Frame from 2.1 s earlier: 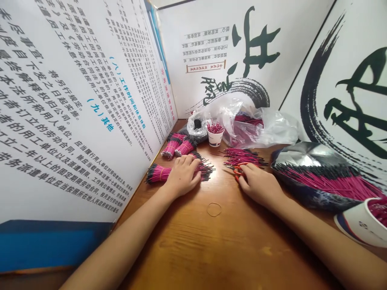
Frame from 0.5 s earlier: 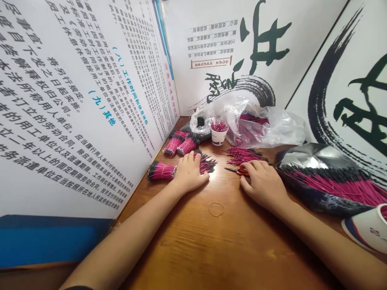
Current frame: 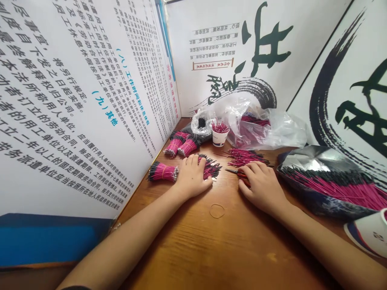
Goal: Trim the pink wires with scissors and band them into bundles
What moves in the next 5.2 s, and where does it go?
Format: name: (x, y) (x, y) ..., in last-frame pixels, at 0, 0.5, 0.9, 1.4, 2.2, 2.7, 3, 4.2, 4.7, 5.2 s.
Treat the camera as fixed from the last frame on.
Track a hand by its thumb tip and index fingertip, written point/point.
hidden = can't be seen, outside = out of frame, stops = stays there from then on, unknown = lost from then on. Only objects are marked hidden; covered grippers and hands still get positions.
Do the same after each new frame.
left hand: (210, 176)/(204, 162) (208, 175)/(202, 159) (208, 174)/(203, 159) (214, 181)/(212, 164) (210, 178)/(214, 165) (211, 177)/(214, 165) (209, 176)/(214, 165) (218, 186)/(215, 165) stops
right hand: (241, 178)/(240, 171) (239, 179)/(237, 173) (238, 179)/(236, 173) (225, 193)/(216, 187) (229, 187)/(226, 182) (231, 186)/(228, 181) (230, 189)/(225, 183) (229, 189)/(226, 185) (229, 192)/(222, 183) (228, 196)/(221, 180)

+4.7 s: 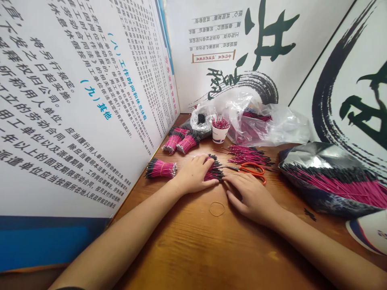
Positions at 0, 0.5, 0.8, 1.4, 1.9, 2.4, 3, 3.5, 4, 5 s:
bunch of pink wires with black tips: (210, 169) (210, 169) (209, 169) (209, 167) (208, 166) (207, 164) (211, 166) (200, 153) (218, 167) (224, 175)
left hand: (218, 183)/(215, 163) (218, 183)/(215, 163) (218, 183)/(214, 162) (219, 181)/(212, 157) (216, 178)/(209, 156) (210, 178)/(207, 167) (211, 171)/(212, 168) (204, 160)/(204, 154) (227, 175)/(224, 168) (235, 182)/(237, 173)
right hand: (229, 190)/(222, 181) (228, 193)/(221, 177) (229, 190)/(223, 177) (228, 197)/(219, 180) (229, 189)/(223, 177) (230, 186)/(224, 177) (230, 187)/(223, 176) (229, 186)/(224, 178) (222, 194)/(224, 167) (213, 176)/(211, 166)

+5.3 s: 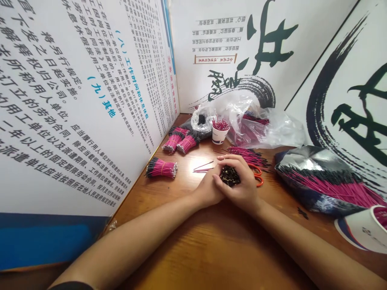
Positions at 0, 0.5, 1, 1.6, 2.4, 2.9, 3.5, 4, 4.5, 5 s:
bunch of pink wires with black tips: (228, 176) (228, 176) (220, 170) (229, 169) (232, 172) (233, 169) (231, 172) (235, 177) (234, 177) (233, 170)
left hand: (236, 181)/(239, 169) (237, 183)/(237, 166) (228, 177)/(223, 162) (229, 173)/(229, 172) (234, 185)/(233, 158) (228, 174)/(237, 151) (231, 175)/(240, 160) (233, 175)/(247, 169) (233, 178)/(244, 172) (214, 166)/(216, 169)
right hand: (217, 175)/(219, 165) (217, 175)/(219, 164) (210, 187)/(228, 145) (214, 171)/(213, 165) (225, 164)/(223, 171) (217, 175)/(222, 168) (215, 179)/(221, 173) (217, 178)/(220, 172) (217, 180)/(218, 175) (219, 171)/(223, 168)

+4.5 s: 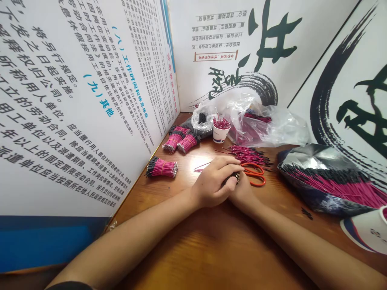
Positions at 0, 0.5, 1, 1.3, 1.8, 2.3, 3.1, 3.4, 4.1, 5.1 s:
bunch of pink wires with black tips: (236, 176) (234, 170) (230, 177) (233, 172) (235, 169) (236, 170) (235, 169) (235, 169) (235, 169) (237, 168)
few loose pink wires: (201, 166) (201, 166) (201, 166) (205, 165) (210, 164) (211, 167) (211, 164) (209, 162) (206, 151) (222, 164)
left hand: (235, 178)/(246, 171) (215, 165)/(217, 169) (211, 184)/(211, 185) (221, 168)/(219, 169) (206, 167)/(204, 167) (204, 166)/(203, 168) (204, 165)/(204, 167) (203, 164)/(203, 166) (211, 152)/(209, 159) (221, 169)/(223, 172)
right hand: (218, 180)/(219, 175) (220, 171)/(225, 168) (217, 179)/(221, 172) (219, 175)/(223, 168) (221, 170)/(227, 168) (221, 170)/(228, 169) (220, 171)/(227, 169) (220, 171)/(227, 169) (220, 171)/(227, 168) (221, 167)/(227, 163)

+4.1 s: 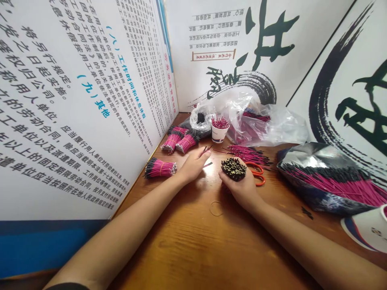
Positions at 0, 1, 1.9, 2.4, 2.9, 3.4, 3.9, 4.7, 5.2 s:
bunch of pink wires with black tips: (233, 169) (236, 167) (239, 166) (238, 167) (236, 167) (238, 166) (237, 166) (228, 171) (226, 174)
single pink wire with black tip: (207, 165) (207, 165) (209, 167) (210, 167) (211, 170) (221, 164) hidden hidden hidden
few loose pink wires: (204, 151) (221, 164) hidden hidden hidden hidden hidden hidden hidden
left hand: (210, 152)/(207, 159) (220, 169)/(222, 172) (221, 171)/(226, 160) (207, 166)/(206, 167) (206, 169)/(206, 171) (227, 166)/(222, 167) (226, 170)/(225, 168) (234, 179)/(237, 158) (238, 175)/(237, 172)
right hand: (219, 171)/(226, 168) (220, 166)/(226, 163) (224, 164)/(231, 162) (223, 165)/(230, 165) (222, 166)/(229, 165) (223, 165)/(228, 164) (223, 165)/(229, 163) (217, 177)/(220, 164) (213, 178)/(214, 169)

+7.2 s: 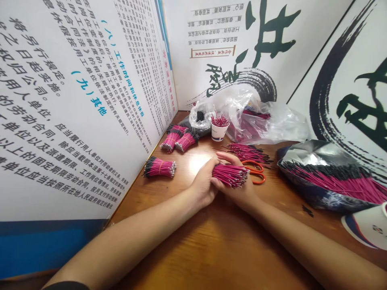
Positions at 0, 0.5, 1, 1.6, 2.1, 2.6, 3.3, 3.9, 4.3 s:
bunch of pink wires with black tips: (226, 174) (235, 171) (227, 168) (232, 168) (234, 166) (232, 166) (232, 166) (229, 167) (235, 167)
left hand: (221, 160)/(223, 164) (223, 162)/(230, 162) (226, 167)/(232, 155) (225, 170)/(229, 151) (227, 185)/(237, 158) (227, 178)/(236, 161) (227, 174)/(233, 157) (225, 176)/(231, 156) (220, 179)/(228, 167)
right hand: (211, 179)/(217, 157) (221, 169)/(221, 167) (215, 173)/(217, 172) (217, 172)/(222, 173) (220, 168)/(225, 169) (220, 170)/(224, 171) (220, 166)/(222, 164) (216, 168)/(219, 164) (224, 163)/(227, 166)

